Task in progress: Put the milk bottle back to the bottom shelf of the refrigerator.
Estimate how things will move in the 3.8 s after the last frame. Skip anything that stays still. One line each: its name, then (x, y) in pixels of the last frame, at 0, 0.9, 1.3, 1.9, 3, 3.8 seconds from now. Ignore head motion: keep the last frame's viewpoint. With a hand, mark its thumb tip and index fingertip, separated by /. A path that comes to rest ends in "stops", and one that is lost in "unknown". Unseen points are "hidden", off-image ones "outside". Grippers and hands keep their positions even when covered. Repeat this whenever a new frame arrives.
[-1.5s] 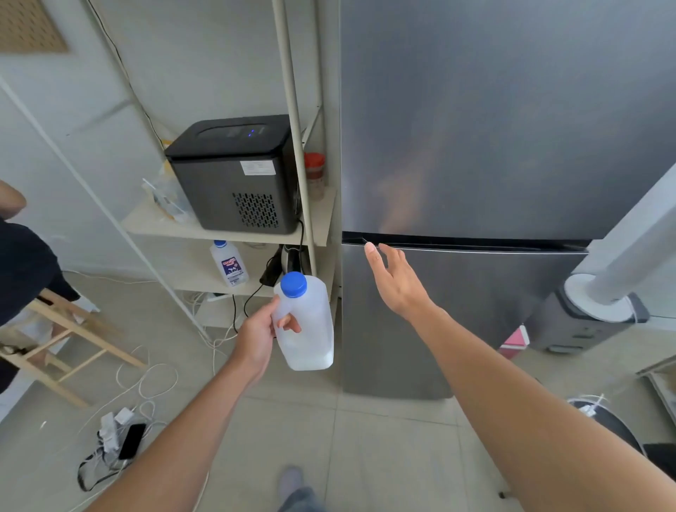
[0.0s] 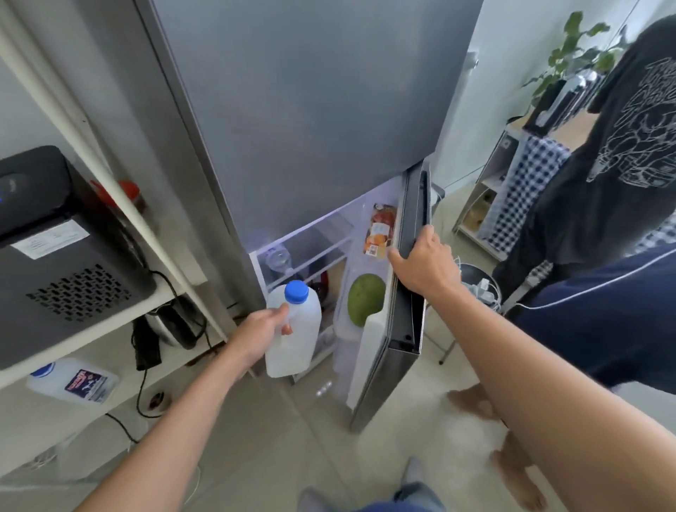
white plastic milk bottle with blue cap: (295, 331) (373, 326) (380, 322) hidden hidden hidden
gray lower refrigerator door: (399, 301) (450, 297) (452, 284) (450, 278) (395, 289) (370, 287)
left hand: (286, 300)/(289, 334) (353, 314)/(356, 316) (365, 326)/(377, 326) (402, 338)/(406, 332) (299, 311)/(300, 317) (276, 288)/(276, 267)
right hand: (390, 244)/(417, 245) (452, 255)/(461, 217) (454, 255)/(464, 216) (452, 256)/(463, 216) (362, 244)/(401, 213) (327, 255)/(336, 223)

